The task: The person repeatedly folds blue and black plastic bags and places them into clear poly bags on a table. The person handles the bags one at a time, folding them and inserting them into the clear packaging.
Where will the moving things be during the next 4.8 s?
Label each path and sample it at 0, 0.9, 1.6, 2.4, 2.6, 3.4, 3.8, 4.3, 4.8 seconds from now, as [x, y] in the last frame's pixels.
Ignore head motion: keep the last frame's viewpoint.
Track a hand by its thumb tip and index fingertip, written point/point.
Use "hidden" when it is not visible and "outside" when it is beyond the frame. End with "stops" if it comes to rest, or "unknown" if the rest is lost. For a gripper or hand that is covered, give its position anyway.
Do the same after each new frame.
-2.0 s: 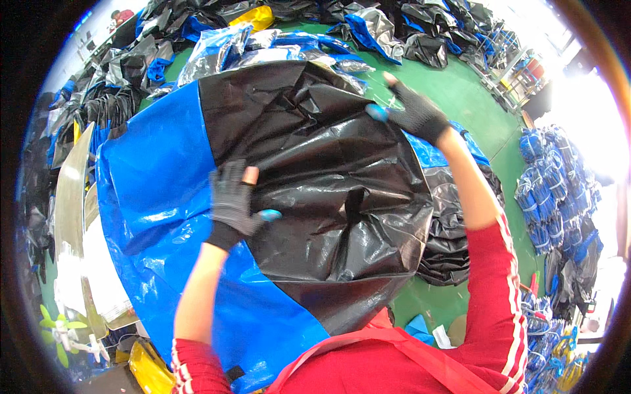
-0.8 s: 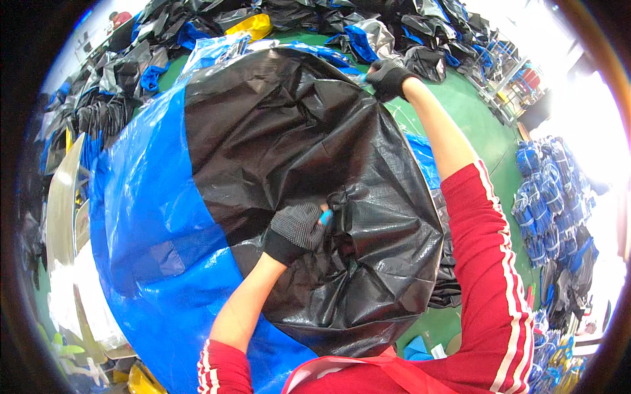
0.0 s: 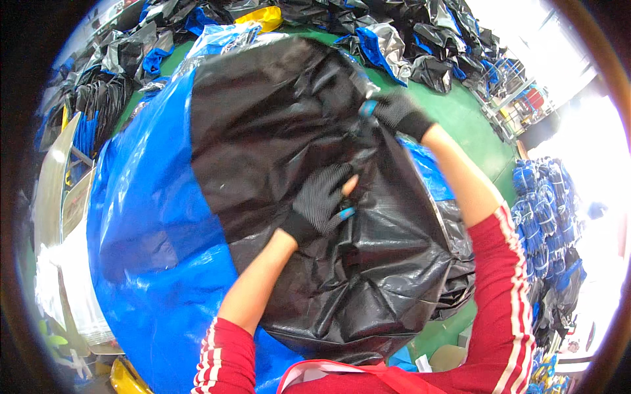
blue and black plastic bag: [256, 207] [239, 233] [256, 265] [267, 283] [269, 276] [302, 257] [331, 268] [312, 284] [304, 284]
left hand: [350, 205]/[359, 178] [274, 253]/[270, 215] [185, 250]/[174, 232] [201, 330]/[188, 294] [196, 319]/[185, 291] [318, 271]/[317, 233] [382, 269]/[393, 224] [368, 245]/[378, 213] [350, 264]/[369, 241]
right hand: [361, 111]/[363, 105] [341, 85]/[353, 54] [349, 308]/[336, 298] [355, 268]/[357, 227] [339, 259]/[341, 220] [405, 167]/[399, 162] [426, 187]/[422, 176] [386, 247]/[383, 219] [392, 280]/[392, 275]

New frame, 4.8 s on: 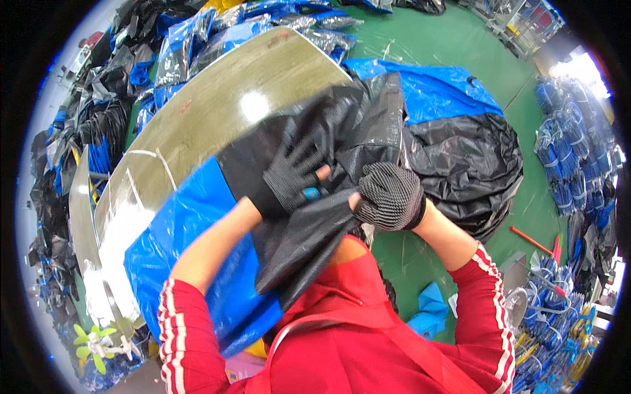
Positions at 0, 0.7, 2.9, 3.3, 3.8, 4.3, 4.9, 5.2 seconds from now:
blue and black plastic bag: [261, 212] [257, 223] [225, 228] [230, 232] [232, 236] [227, 240] [269, 197] [270, 200]
left hand: [319, 188]/[333, 160] [265, 222]/[274, 199] [243, 188]/[228, 173] [229, 239]/[219, 212] [172, 264]/[148, 256] [163, 297]/[163, 285] [298, 187]/[279, 164] [308, 202]/[314, 171]
right hand: [349, 196]/[346, 190] [307, 137]/[318, 130] [270, 229]/[246, 206] [257, 254]/[237, 224] [208, 243]/[199, 207] [220, 250]/[210, 233] [292, 267]/[283, 253] [265, 268]/[259, 254]

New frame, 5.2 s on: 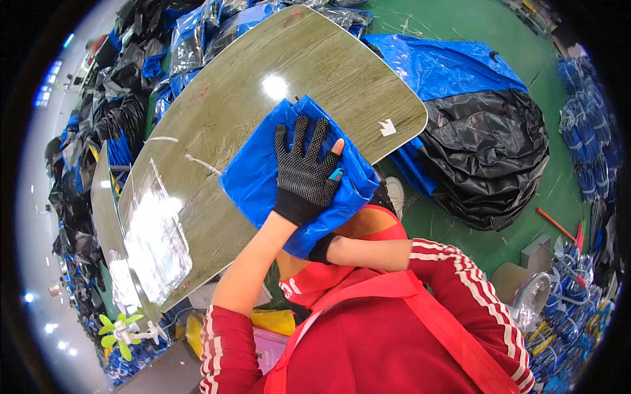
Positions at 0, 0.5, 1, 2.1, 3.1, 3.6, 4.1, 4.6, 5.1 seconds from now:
blue and black plastic bag: [299, 175] [303, 175] [311, 177] [314, 222] [334, 203] [322, 174] [313, 201] [284, 255] [297, 253]
clear poly bag: hidden hidden hidden hidden [166, 212] [205, 202] [206, 193] [212, 199] [234, 174]
left hand: [337, 176]/[343, 144] [283, 171]/[276, 140] [254, 175]/[273, 162] [324, 191]/[325, 160] [183, 204]/[178, 200] [241, 209]/[231, 207] [232, 205]/[231, 204] [239, 240]/[238, 231] [255, 250]/[236, 231]
right hand: [294, 245]/[288, 231] [330, 212]/[333, 152] [375, 187]/[372, 154] [354, 214]/[356, 203] [382, 203]/[375, 191] [368, 156]/[365, 143] [346, 184]/[345, 171] [280, 162]/[288, 172] [299, 173]/[303, 177]

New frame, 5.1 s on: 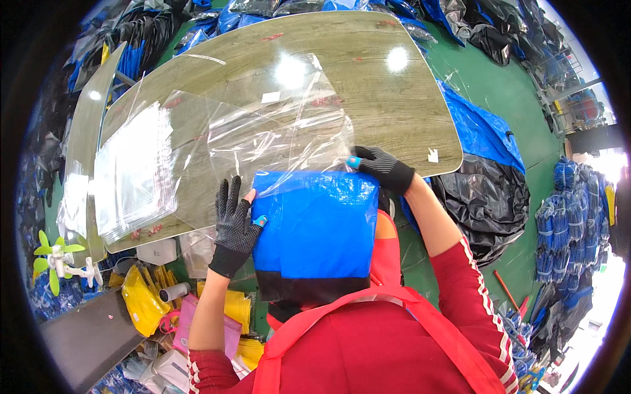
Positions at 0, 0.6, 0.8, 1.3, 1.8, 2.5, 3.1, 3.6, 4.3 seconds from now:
blue and black plastic bag: [314, 234] [309, 235] [311, 241] [336, 241] [356, 232] [347, 237] [347, 238] [352, 239] [343, 232]
clear poly bag: [281, 128] [305, 123] [312, 128] [345, 138] [357, 134] [349, 167] [348, 173] [357, 193] [350, 204]
left hand: [262, 217]/[252, 188] [255, 188]/[245, 177] [261, 201]/[258, 194] [303, 242]/[287, 210] [289, 195]/[288, 189] [309, 265]/[296, 239] [306, 236]/[296, 217] [305, 268]/[300, 237] [299, 235]/[296, 211]
right hand: [350, 158]/[346, 163] [360, 189]/[369, 187] [370, 205]/[370, 204] [378, 243]/[379, 219] [398, 228]/[393, 218] [387, 272]/[388, 241] [382, 251]/[381, 228] [378, 277]/[379, 267] [381, 268]/[376, 248]

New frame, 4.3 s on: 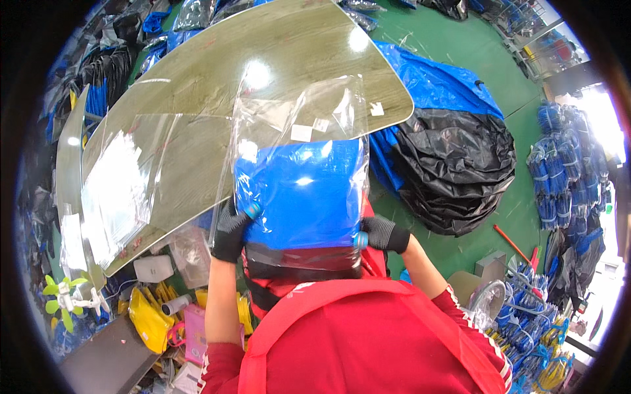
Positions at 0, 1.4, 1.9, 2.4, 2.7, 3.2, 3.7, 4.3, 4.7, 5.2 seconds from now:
blue and black plastic bag: [301, 207] [277, 78] [261, 82] [251, 16] [264, 33] [298, 181] [313, 195] [298, 196] [300, 206] [284, 207]
clear poly bag: [301, 177] [270, 94] [257, 90] [249, 11] [252, 22] [293, 169] [307, 181] [292, 185] [298, 200] [284, 200]
thin adhesive liner strip: hidden hidden hidden hidden hidden hidden hidden hidden [319, 84] [348, 93]
left hand: [255, 217]/[254, 197] [241, 83]/[215, 58] [153, 92]/[179, 80] [105, 23]/[131, 10] unknown
right hand: [348, 237]/[342, 218] [395, 46]/[383, 41] [365, 53]/[352, 45] outside unknown

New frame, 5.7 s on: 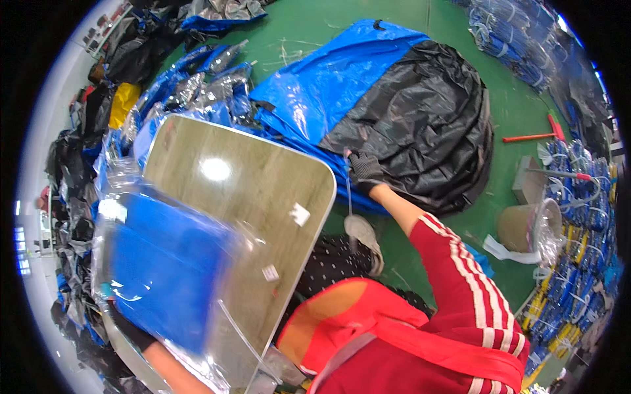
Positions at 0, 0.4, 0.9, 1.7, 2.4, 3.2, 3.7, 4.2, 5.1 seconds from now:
blue and black plastic bag: [168, 266] [108, 166] [108, 166] [108, 166] [108, 166] [108, 166] [108, 166] [108, 166] hidden
clear poly bag: [170, 264] [108, 166] [108, 166] [108, 166] [108, 166] [108, 166] [108, 166] [108, 166] hidden
blue and black plastic bag: [380, 108] [377, 70] [239, 331] [247, 301] [234, 294] [233, 289] [254, 288] [234, 309] [242, 328]
thin adhesive liner strip: [349, 192] [356, 225] [370, 294] hidden hidden hidden hidden hidden hidden
left hand: [119, 299]/[121, 286] [175, 279]/[186, 261] [148, 380]/[139, 348] [188, 359]/[189, 352] [200, 370]/[203, 372] [231, 309]/[204, 293] [269, 267]/[241, 240] [256, 289]/[226, 269] [228, 351]/[212, 346]
right hand: [353, 166]/[356, 156] [322, 78]/[321, 71] [394, 346]/[379, 348] [266, 187]/[276, 172] [313, 102]/[323, 112] [274, 165]/[300, 142] [378, 207]/[359, 180] [148, 273]/[113, 256] [305, 312]/[275, 324]

